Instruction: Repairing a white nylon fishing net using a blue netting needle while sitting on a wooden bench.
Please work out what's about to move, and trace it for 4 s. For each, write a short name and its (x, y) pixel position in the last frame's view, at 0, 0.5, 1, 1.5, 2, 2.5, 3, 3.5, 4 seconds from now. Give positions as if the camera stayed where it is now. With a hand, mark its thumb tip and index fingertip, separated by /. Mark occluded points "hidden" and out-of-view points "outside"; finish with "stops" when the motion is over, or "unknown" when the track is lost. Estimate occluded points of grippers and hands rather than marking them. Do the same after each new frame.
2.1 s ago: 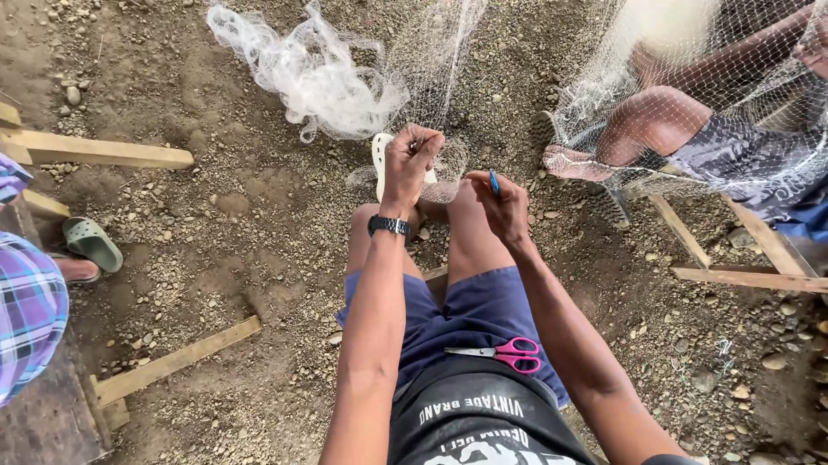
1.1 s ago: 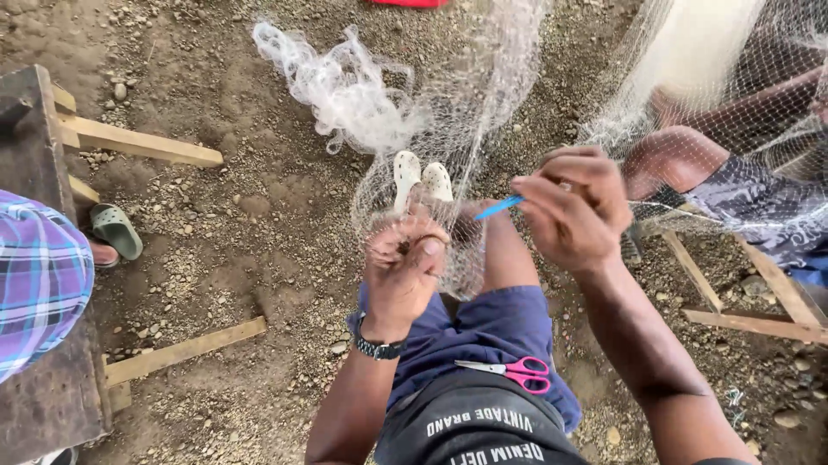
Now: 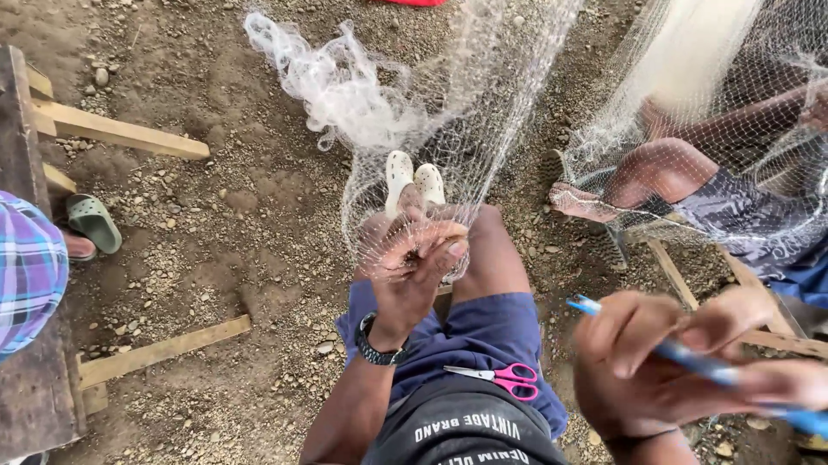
blue netting needle: (699, 363) (560, 309) (565, 360) (489, 290) (483, 270) (447, 247) (464, 311) (696, 254) (518, 341)
white nylon fishing net: (446, 123) (446, 135) (452, 145) (447, 135) (417, 134) (404, 143) (423, 143) (420, 145) (414, 139)
left hand: (371, 239)/(454, 240) (381, 247)/(430, 223) (444, 253)/(449, 245) (450, 254)/(457, 236) (408, 233)/(418, 228) (407, 265)/(415, 254) (438, 269)/(436, 253) (434, 287)/(440, 271) (425, 256)/(426, 241)
right hand: (769, 412)/(715, 385) (538, 298)/(527, 275) (538, 324)/(517, 312) (460, 291)/(458, 261) (463, 282)/(453, 239) (457, 249)/(463, 226) (451, 306)/(444, 291) (773, 261)/(747, 259) (533, 335)/(499, 311)

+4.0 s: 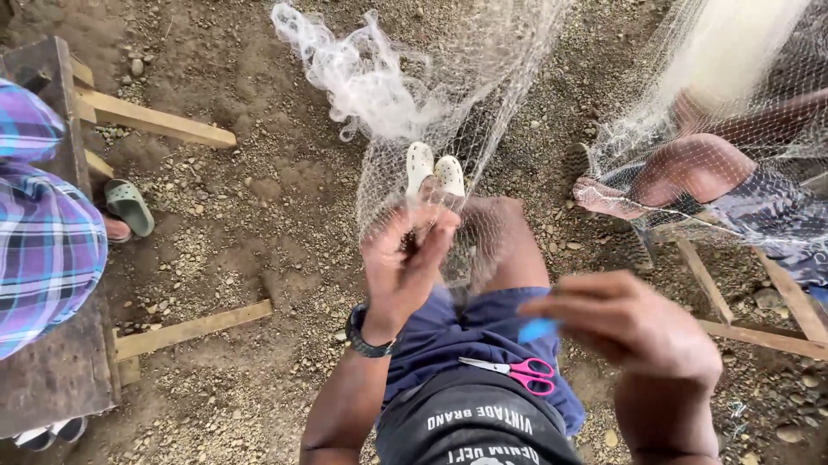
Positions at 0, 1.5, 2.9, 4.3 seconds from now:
blue netting needle: (538, 328) (600, 198) (630, 149) (482, 266)
left hand: (448, 238)/(450, 223) (463, 251)/(467, 236) (446, 234)/(444, 216) (416, 240)/(422, 227)
right hand: (555, 323)/(521, 297) (629, 205)/(582, 191) (650, 122)/(629, 130) (486, 270)/(459, 260)

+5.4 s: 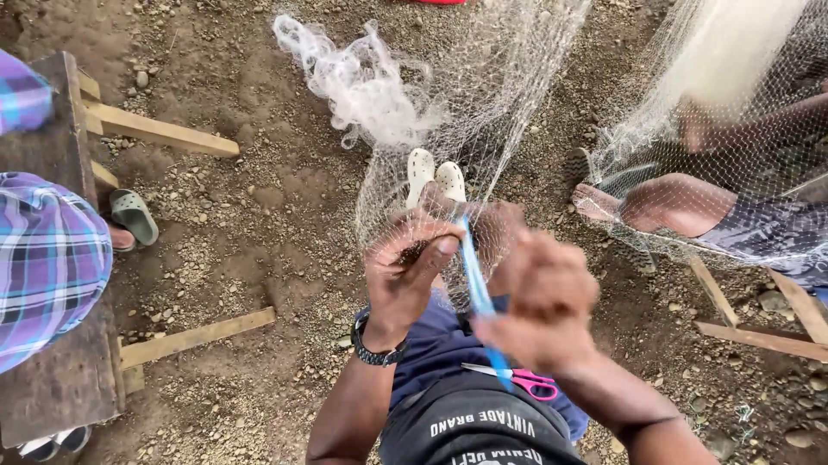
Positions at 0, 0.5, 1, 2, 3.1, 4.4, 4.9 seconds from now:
blue netting needle: (483, 301) (617, 297) (549, 361) (490, 277) (514, 266) (507, 266) (505, 266)
white nylon fishing net: (459, 127) (470, 130) (479, 136) (454, 120) (475, 104) (459, 106) (459, 106)
left hand: (454, 245)/(459, 235) (457, 292)/(449, 256) (480, 285)/(480, 287) (442, 228)/(456, 222) (442, 174)/(459, 173) (414, 187)/(427, 188) (413, 189)/(426, 192)
right hand: (476, 313)/(479, 324) (592, 291)/(578, 268) (528, 343)/(517, 331) (457, 296)/(459, 250) (492, 269)/(488, 259) (485, 272)/(483, 261) (484, 273)/(481, 261)

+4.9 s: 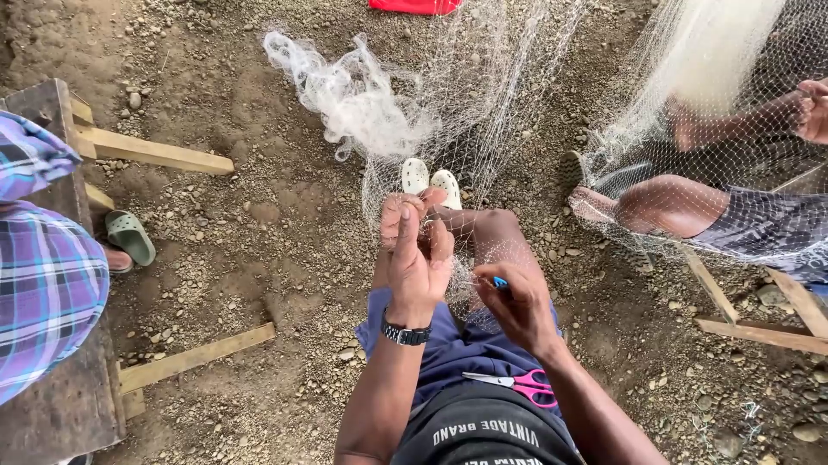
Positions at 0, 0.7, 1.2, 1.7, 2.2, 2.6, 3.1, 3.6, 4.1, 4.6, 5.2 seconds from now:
blue netting needle: (499, 282) (497, 279) (495, 281) (492, 280) (468, 254) (450, 266) (430, 202) (397, 239) (553, 270) (591, 223) (548, 221)
white nylon fishing net: (446, 127) (448, 127) (450, 128) (454, 125) (409, 123) (389, 129) (333, 152) (370, 152) (410, 152) (414, 145) (387, 137)
left hand: (404, 210)/(417, 213) (400, 212)/(415, 215) (412, 210)/(429, 207) (470, 218)/(461, 195) (410, 187)/(425, 194) (403, 201)/(388, 186) (305, 244)/(319, 235) (363, 242)/(381, 242) (422, 256)/(417, 242) (410, 245)/(411, 235) (394, 207)/(391, 198)
right hand: (479, 289)/(475, 277) (477, 286)/(471, 274) (477, 288)/(471, 279) (473, 283)/(469, 273) (460, 252)/(453, 245) (439, 261)/(431, 259) (435, 203)/(414, 201) (420, 244)/(412, 217) (568, 283)/(544, 265) (597, 234)/(595, 215) (536, 223)/(539, 230)

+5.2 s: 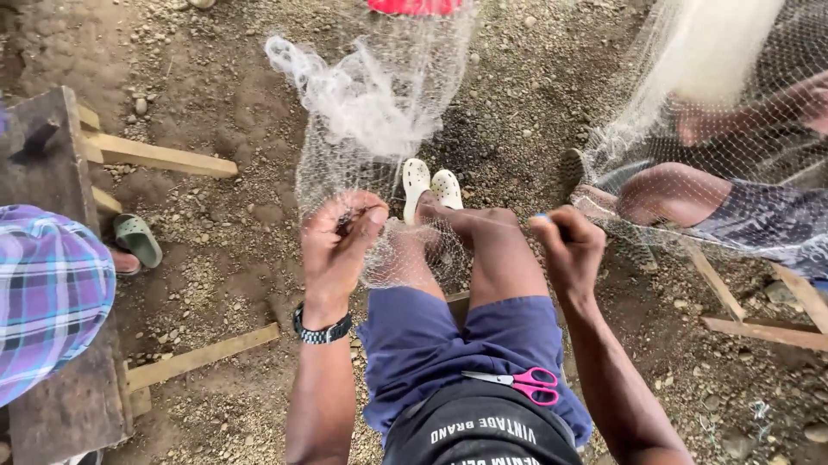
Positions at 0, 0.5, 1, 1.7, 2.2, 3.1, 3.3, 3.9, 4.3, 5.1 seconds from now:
blue netting needle: (543, 217) (434, 346) (452, 241) (582, 274) (562, 383) (513, 386) (514, 385) outside (462, 395) (469, 209)
white nylon fishing net: (382, 136) (397, 137) (435, 136) (404, 141) (399, 142) (407, 140) (409, 140) (437, 159) (444, 163) (434, 140)
left hand: (389, 205)/(387, 195) (413, 245)/(414, 229) (424, 260)/(434, 255) (407, 255)/(408, 245) (406, 253)/(402, 236) (405, 267)/(409, 242) (424, 267)/(414, 240) (448, 292)/(442, 280) (444, 299)/(422, 305) (438, 272)/(425, 275)
right hand: (532, 219)/(535, 226) (412, 372)/(394, 356) (448, 249)/(451, 232) (573, 278)/(559, 260) (556, 392)/(524, 360) (510, 389)/(480, 364) (511, 387)/(480, 361) (454, 453)/(429, 427) outside (461, 217)/(447, 220)

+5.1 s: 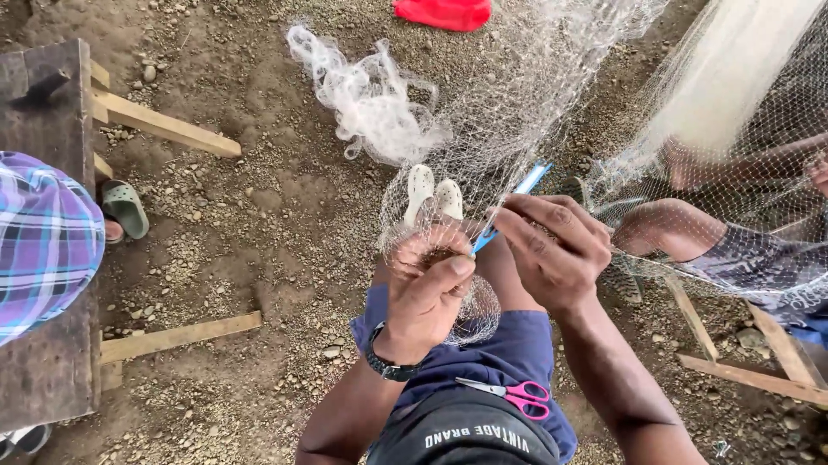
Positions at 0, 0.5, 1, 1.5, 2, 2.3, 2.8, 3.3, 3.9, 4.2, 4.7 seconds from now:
blue netting needle: (510, 209) (484, 218) (599, 296) (485, 402) (490, 390) (496, 376) (537, 248) (471, 266) (695, 359) (709, 327) (626, 330)
white nylon fishing net: (485, 139) (490, 139) (474, 134) (523, 141) (502, 138) (466, 137) (438, 148) (453, 149) (456, 150) (446, 149) (465, 148)
left hand: (470, 267)/(457, 269) (454, 254)/(471, 244) (460, 233)/(456, 240) (502, 266)/(503, 261) (472, 257)/(477, 243) (448, 242)/(463, 236) (431, 252)/(437, 235) (445, 258)/(449, 238) (448, 266)/(449, 252) (439, 268)/(431, 239) (456, 270)/(450, 260)
right hand: (501, 217)/(487, 218) (486, 263)/(491, 248) (590, 298)/(595, 268) (480, 383)/(463, 365) (483, 372)/(467, 353) (489, 361)/(476, 337) (550, 252)/(533, 242) (474, 269)/(477, 244) (775, 400)/(733, 389) (669, 312)/(674, 273) (604, 315)/(582, 304)

